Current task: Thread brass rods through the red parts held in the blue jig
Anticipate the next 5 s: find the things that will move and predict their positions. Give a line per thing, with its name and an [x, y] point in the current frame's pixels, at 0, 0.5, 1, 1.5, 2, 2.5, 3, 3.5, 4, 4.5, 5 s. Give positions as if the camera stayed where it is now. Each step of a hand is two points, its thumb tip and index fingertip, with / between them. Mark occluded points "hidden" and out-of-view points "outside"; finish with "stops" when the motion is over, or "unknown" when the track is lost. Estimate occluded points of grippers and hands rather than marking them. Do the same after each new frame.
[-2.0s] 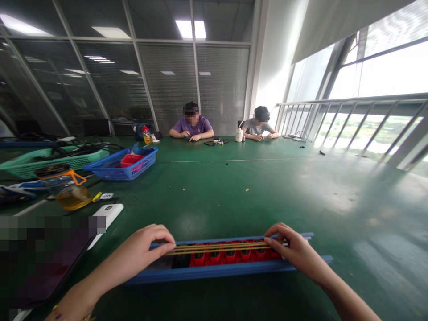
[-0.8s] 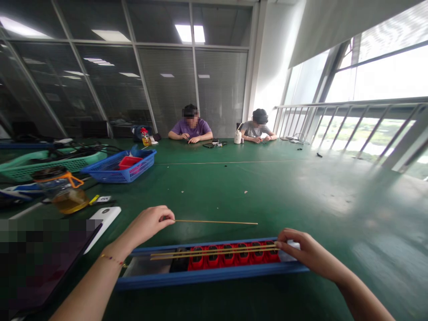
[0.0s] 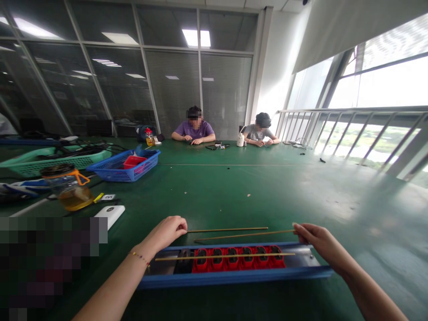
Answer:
thin brass rod: [226, 229] [225, 230] [227, 229] [228, 230] [227, 230] [226, 229] [225, 229] [223, 228] [225, 230] [226, 248] [227, 249]
thin brass rod: [245, 235] [229, 232] [228, 230] [229, 231] [229, 231] [227, 231] [226, 231] [224, 228] [225, 232] [226, 252] [226, 253]
thin brass rod: [219, 256] [219, 256] [219, 256] [220, 257] [229, 232] [228, 233] [225, 233] [224, 229] [225, 233] [225, 256] [225, 255]
left hand: [188, 230]/[186, 234] [190, 233]/[186, 234] [189, 231]/[187, 233] [189, 231]/[186, 234] [189, 231]/[186, 234] [192, 237]/[186, 235] [187, 233]/[187, 234] [180, 230]/[184, 232] [187, 233]/[190, 225] [185, 246]/[184, 248] [187, 247]/[187, 251]
right hand: [295, 225]/[300, 240] [268, 230]/[271, 232] [272, 225]/[272, 226] [281, 258]/[284, 249] [287, 222]/[281, 229] [265, 231]/[269, 234] [263, 228]/[256, 225] [264, 229]/[258, 230] [275, 236]/[268, 232] [272, 243]/[275, 249] [272, 242]/[272, 245]

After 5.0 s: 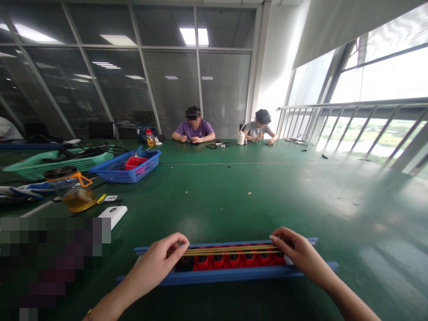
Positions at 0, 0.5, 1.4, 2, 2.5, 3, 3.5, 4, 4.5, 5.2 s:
thin brass rod: [227, 247] [228, 246] [225, 220] [225, 222] stops
thin brass rod: [226, 251] [225, 251] [223, 252] [221, 250] [262, 217] [235, 226] [230, 226] stops
thin brass rod: [225, 253] [224, 254] [223, 254] [223, 254] [223, 254] [223, 254] [223, 254] [225, 252] [250, 226] [232, 227]
left hand: [188, 245]/[188, 249] [187, 245]/[188, 246] [177, 218]/[178, 221] [194, 224]/[193, 227] [194, 226]/[193, 228] [198, 229]/[194, 229] stops
right hand: [273, 239]/[272, 243] [276, 240]/[275, 244] [279, 236]/[275, 232] [283, 244]/[288, 253] [317, 217]/[316, 224] [270, 225]/[273, 229] [263, 217]/[264, 219] [279, 250]/[282, 248] [302, 219]/[299, 225] [271, 224]/[266, 218]

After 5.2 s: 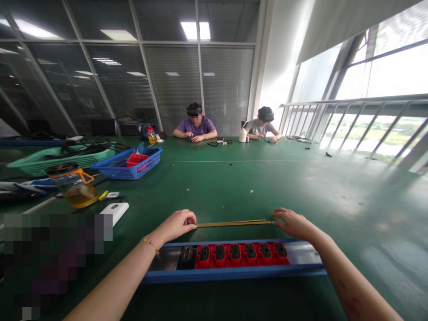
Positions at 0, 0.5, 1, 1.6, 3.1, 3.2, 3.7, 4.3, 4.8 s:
thin brass rod: [229, 222] [230, 222] [230, 220] [231, 228] [226, 245] [226, 245] [224, 246] [221, 234] [228, 224]
thin brass rod: [231, 224] [231, 224] [231, 223] [231, 230] [226, 249] [226, 249] [223, 250] [217, 249] [217, 249]
thin brass rod: [234, 225] [232, 225] [232, 225] [231, 230] [225, 253] [225, 252] [223, 253] [218, 254] [218, 254]
left hand: [198, 226]/[195, 226] [196, 225]/[195, 227] [190, 224]/[194, 226] [189, 228]/[193, 232] [179, 249]/[171, 256] [180, 249]/[172, 256] [182, 248]/[176, 255] [168, 228]/[171, 228] [187, 217]/[187, 220]
right hand: [274, 223]/[269, 217] [266, 230]/[263, 222] [266, 226]/[262, 216] [270, 235]/[277, 244] [278, 250]/[278, 242] [279, 249]/[278, 242] [275, 248]/[275, 247] [277, 248]/[275, 244] [278, 245]/[281, 246]

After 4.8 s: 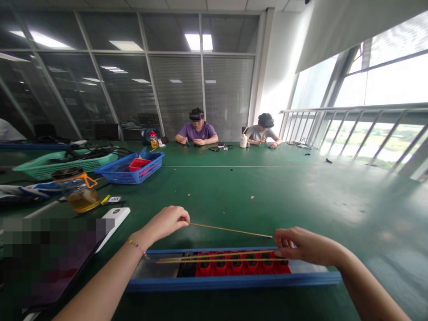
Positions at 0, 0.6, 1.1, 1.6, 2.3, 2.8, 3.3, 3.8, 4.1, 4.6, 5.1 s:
thin brass rod: [229, 230] [229, 227] [229, 227] [231, 227] [233, 228] [233, 228] [231, 228] [231, 231] [231, 216] [232, 238] [231, 252]
thin brass rod: [218, 256] [242, 229] [233, 233] [233, 229] [235, 228] [236, 229] [232, 230] [231, 231] [231, 218] [232, 241] [231, 254]
thin brass rod: [218, 260] [218, 260] [218, 260] [218, 260] [219, 257] [227, 243] [232, 233] [231, 232] [231, 219] [232, 243] [230, 258]
left hand: [188, 222]/[188, 226] [195, 228]/[193, 230] [199, 230]/[195, 231] [202, 233]/[199, 231] [200, 230]/[200, 231] [202, 219]/[200, 229] [199, 233]/[199, 231] [191, 231]/[196, 234] [192, 217]/[197, 218] [194, 234]/[193, 241] [190, 252]/[184, 256]
right hand: [279, 253]/[282, 253] [294, 224]/[292, 233] [269, 230]/[264, 229] [272, 227]/[265, 227] [280, 250]/[283, 252] unknown

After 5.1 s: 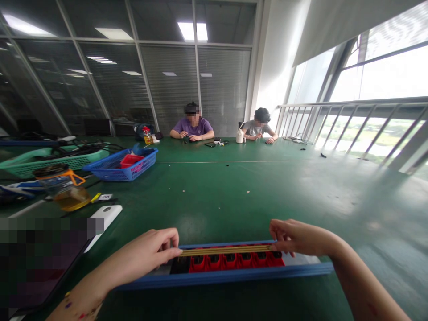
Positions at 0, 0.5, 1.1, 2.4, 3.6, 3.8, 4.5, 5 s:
thin brass rod: [224, 248] [222, 249] [217, 239] [226, 229] stops
thin brass rod: [224, 251] [220, 251] [212, 253] [244, 218] [230, 229] [229, 228] [230, 228] [226, 228]
thin brass rod: [223, 253] [219, 256] [214, 256] [214, 256] [214, 256] [214, 257] [219, 234] [226, 231]
left hand: [182, 249]/[176, 254] [178, 249]/[174, 254] [164, 233]/[162, 235] [187, 230]/[184, 231] [191, 231]/[184, 231] [192, 231]/[184, 231] [191, 231]/[184, 231] [190, 235]/[185, 232]
right hand: [274, 248]/[277, 244] [273, 250]/[273, 244] [276, 250]/[275, 242] [301, 212]/[294, 215] [271, 226]/[271, 230] [277, 251]/[274, 240] [280, 224]/[276, 231] [262, 228]/[263, 230]

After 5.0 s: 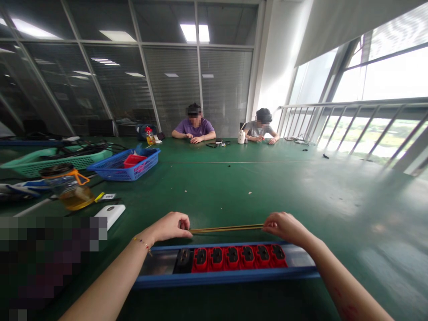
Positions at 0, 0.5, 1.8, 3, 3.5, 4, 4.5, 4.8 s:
thin brass rod: [228, 226] [229, 226] [230, 242] [227, 246] [221, 217] [226, 225] stops
thin brass rod: [229, 228] [229, 227] [230, 244] [222, 252] [218, 253] [218, 253] [218, 247] [240, 228]
thin brass rod: [229, 231] [229, 229] [230, 247] [221, 256] [218, 256] stops
left hand: [193, 235]/[188, 231] [191, 232]/[193, 231] [192, 240]/[183, 252] [183, 245]/[181, 251] [172, 216]/[172, 217] [187, 225]/[187, 227] [187, 227]/[187, 231] [187, 227]/[187, 231]
right hand: [265, 229]/[266, 231] [268, 227]/[262, 223] [279, 243]/[284, 249] [276, 252]/[277, 247] [287, 250]/[283, 238] [285, 256]/[285, 254] [282, 235]/[279, 240] [300, 223]/[293, 228]

